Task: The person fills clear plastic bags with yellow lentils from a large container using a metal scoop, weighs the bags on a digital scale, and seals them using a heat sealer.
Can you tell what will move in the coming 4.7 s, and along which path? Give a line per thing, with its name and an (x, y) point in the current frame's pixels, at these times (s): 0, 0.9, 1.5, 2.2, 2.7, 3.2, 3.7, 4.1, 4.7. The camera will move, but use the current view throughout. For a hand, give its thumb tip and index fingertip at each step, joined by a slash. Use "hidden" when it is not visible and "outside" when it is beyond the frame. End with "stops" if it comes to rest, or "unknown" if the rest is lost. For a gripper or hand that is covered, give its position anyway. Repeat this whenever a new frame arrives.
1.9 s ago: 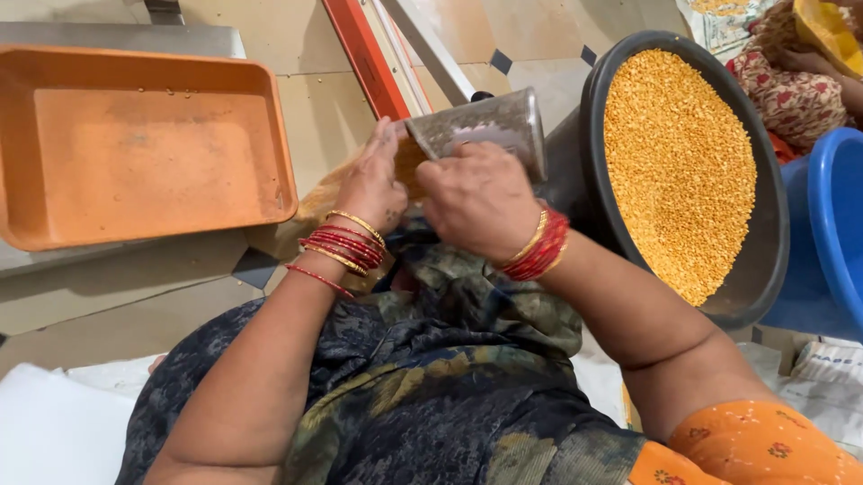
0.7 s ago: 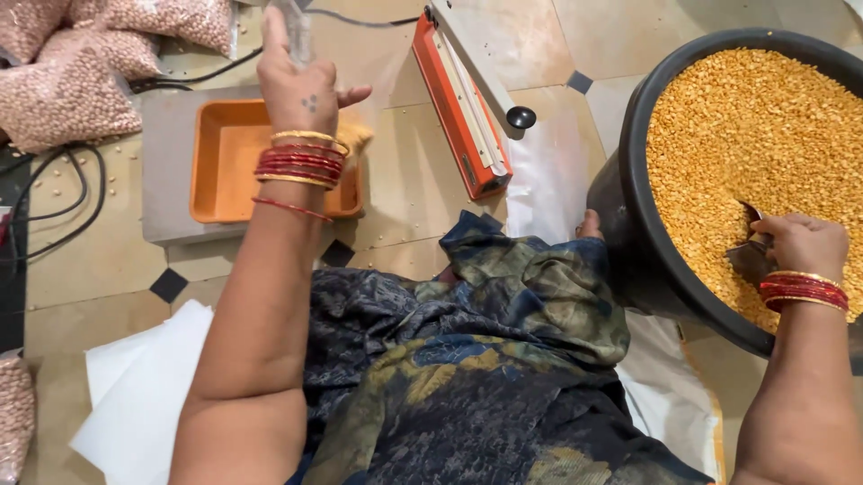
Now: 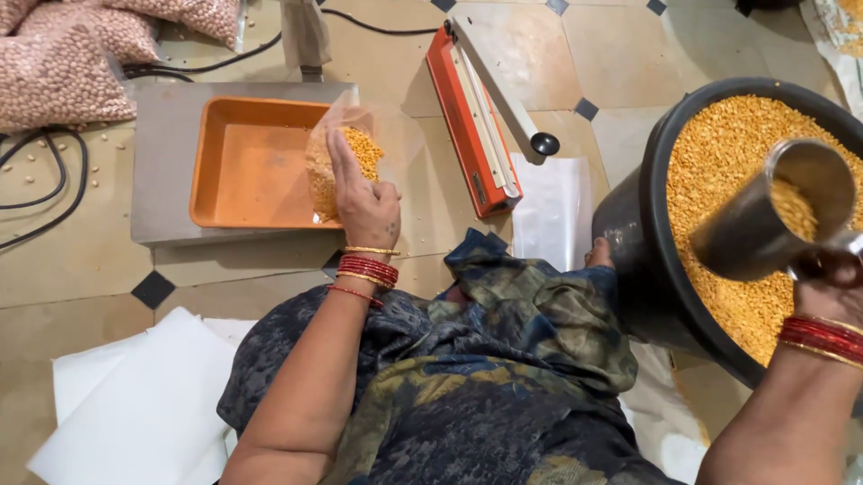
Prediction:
metal scoop mug: (771, 213) (432, 137) (781, 257) (751, 288) stops
clear plastic lentil bag: (344, 159) (326, 160) (348, 147) (344, 139) (348, 139) (357, 146) (356, 149) (360, 149) (352, 148)
left hand: (376, 183)/(331, 128) (374, 168)/(328, 119) (309, 140)/(274, 112) (303, 117)/(297, 106) (297, 116)/(295, 102) (296, 120)/(292, 107) (292, 120)/(290, 109) stops
right hand: (856, 248)/(852, 262) (459, 122)/(471, 125) (784, 250)/(794, 248) (350, 156)/(344, 119) (354, 114)/(354, 125) (738, 140)/(726, 151) (756, 216)/(746, 231) (452, 104)/(447, 112) (471, 185)/(463, 195)

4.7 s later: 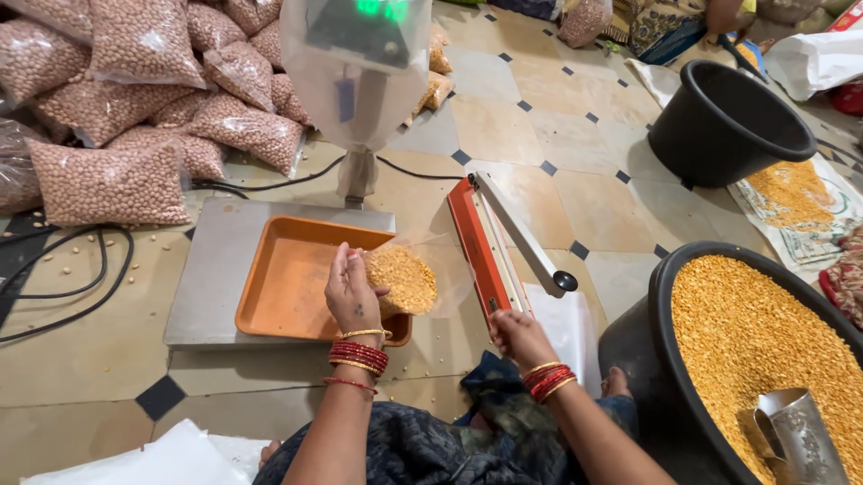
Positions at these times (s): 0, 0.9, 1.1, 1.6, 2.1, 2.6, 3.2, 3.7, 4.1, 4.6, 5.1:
clear plastic lentil bag: (402, 279) (401, 273) (400, 276) (401, 265) (486, 329) (471, 321) (462, 314) (452, 325) (456, 337) (463, 302) (462, 306)
left hand: (351, 254)/(346, 241) (455, 309)/(436, 296) (428, 321)/(423, 319) (405, 266)/(384, 275) (513, 283)/(484, 285) (450, 313)/(442, 312) (426, 297)/(423, 297) (414, 294)/(417, 305) (421, 302)/(420, 316) (467, 338)/(468, 322) (462, 382)/(460, 362)
right hand: (499, 311)/(492, 320) (458, 326)/(459, 337) (460, 323)/(462, 334) (454, 323)/(452, 332) (488, 290)/(466, 290) (485, 302)/(479, 309) (491, 302)/(489, 309) (490, 304)/(486, 319) (473, 307)/(483, 312) (477, 304)/(490, 303) (494, 293)/(503, 296)

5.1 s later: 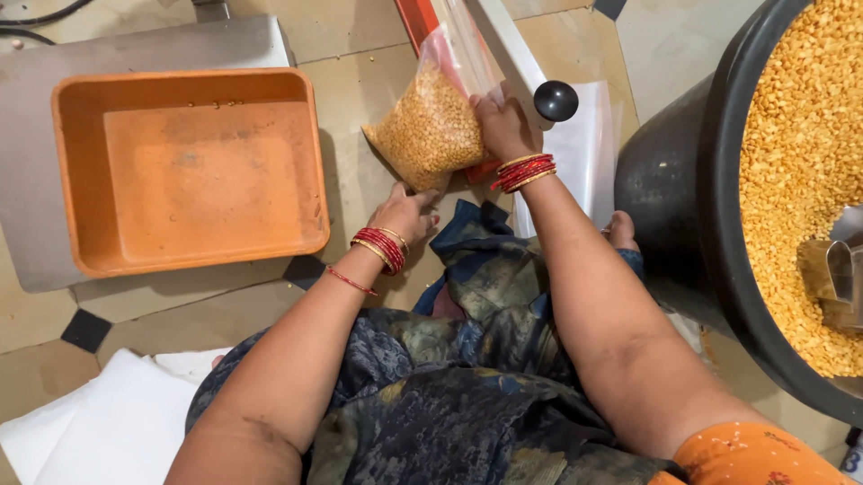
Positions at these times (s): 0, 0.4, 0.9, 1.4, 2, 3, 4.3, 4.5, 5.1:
clear plastic lentil bag: (431, 121) (427, 110) (419, 105) (415, 106) (413, 104) (421, 97) (417, 84) (435, 138) (490, 107)
orange heat sealer with lever: (479, 57) (479, 57) (463, 67) (463, 78) (466, 85) (460, 50) stops
left hand: (436, 221)/(436, 195) (419, 203)/(411, 174) (411, 197)/(401, 165) (408, 194)/(400, 163) (409, 195)/(400, 164) (411, 190)/(402, 159) (407, 146)/(383, 122) (403, 144)/(385, 122) (420, 94)/(446, 74)
right hand: (475, 97)/(491, 97) (499, 86)/(505, 96) (523, 62)/(528, 29) (486, 83)/(507, 84) (495, 75)/(505, 89) (592, 7)/(566, 7) (443, 105)/(441, 129) (449, 118)/(449, 143) (501, 124)/(470, 153)

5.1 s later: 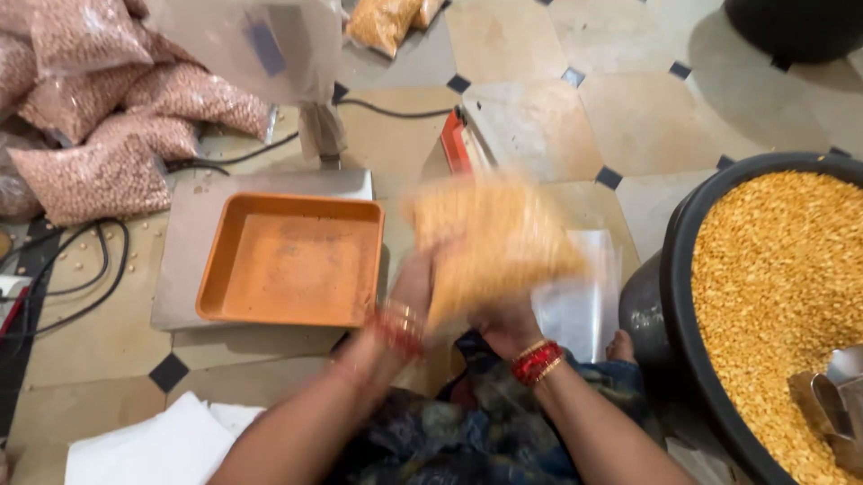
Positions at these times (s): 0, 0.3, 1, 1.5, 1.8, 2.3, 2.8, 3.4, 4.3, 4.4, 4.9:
clear plastic lentil bag: hidden hidden (557, 262) (563, 258) (553, 274) (410, 276) (413, 297) (398, 264) (424, 245) (419, 241) (424, 263)
right hand: (500, 258)/(478, 276) (467, 291)/(466, 307) (548, 283)/(562, 275) (534, 286)/(555, 284) (543, 283)/(561, 284) (429, 304)/(428, 295) (448, 289)/(441, 284) (428, 259)/(434, 267) (467, 249)/(456, 233) (457, 252)/(450, 232) (438, 289)/(442, 266)

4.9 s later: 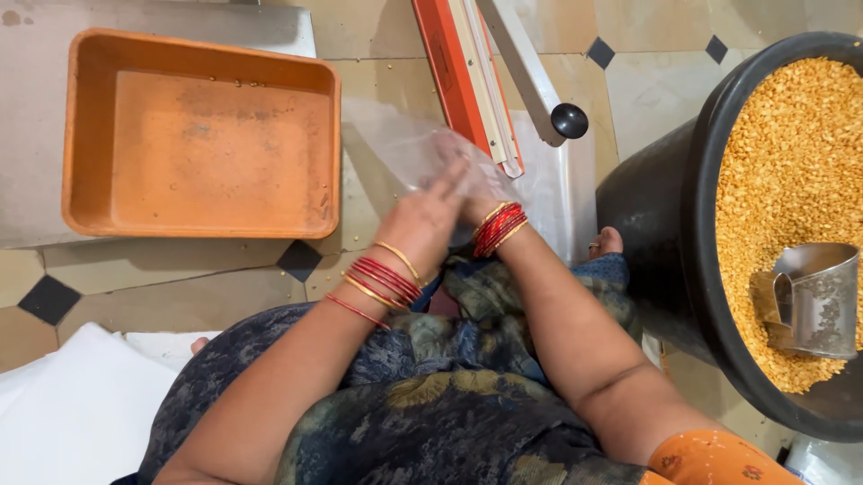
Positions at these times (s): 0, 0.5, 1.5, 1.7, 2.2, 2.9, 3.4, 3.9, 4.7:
metal scoop mug: (812, 302) (812, 302) outside (776, 226) (831, 230) (718, 307) (792, 297) (821, 237) (847, 182)
clear plastic lentil bag: (418, 151) (436, 178) (447, 198) (444, 194) (457, 205) (537, 215) (486, 220) (351, 63) (340, 132)
left hand: (432, 211)/(455, 181) (427, 211)/(450, 181) (421, 219)/(448, 181) (419, 219)/(447, 179) (427, 219)/(453, 177) (511, 236)/(540, 176) (477, 202)/(481, 104) (372, 65)/outside (356, 160)/(296, 82)
right hand: (428, 183)/(433, 154) (644, 231)/(640, 208) (829, 237)/(839, 239) (764, 222)/(765, 223) outside (586, 302)/(613, 284) (853, 247)/(839, 247) (812, 250)/(831, 244) outside

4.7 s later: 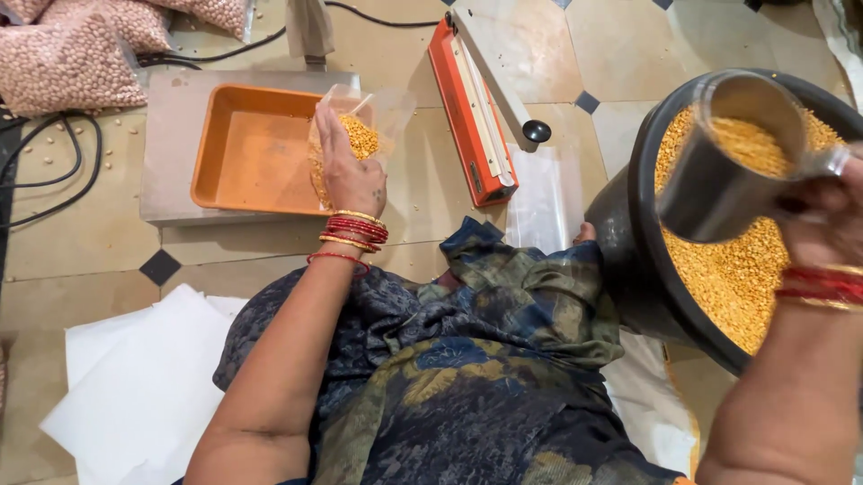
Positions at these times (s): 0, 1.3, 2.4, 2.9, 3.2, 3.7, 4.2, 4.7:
metal scoop mug: (735, 158) (805, 233) (767, 281) stops
clear plastic lentil bag: (353, 141) (369, 133) (347, 150) (358, 127) stops
left hand: (363, 161)/(326, 106) (444, 241)/(455, 222) (424, 247)/(427, 239) (424, 250)/(427, 241) (425, 243)/(424, 233) (455, 276)/(434, 266) (549, 323)/(488, 292) (462, 242)/(450, 233)
right hand: (830, 167)/(822, 176) (794, 221)/(808, 225) (358, 130)/(348, 117) (364, 91)/(369, 108) (653, 92)/(657, 109) (674, 246)/(674, 244) (686, 229)/(690, 232) (457, 180)/(457, 174)

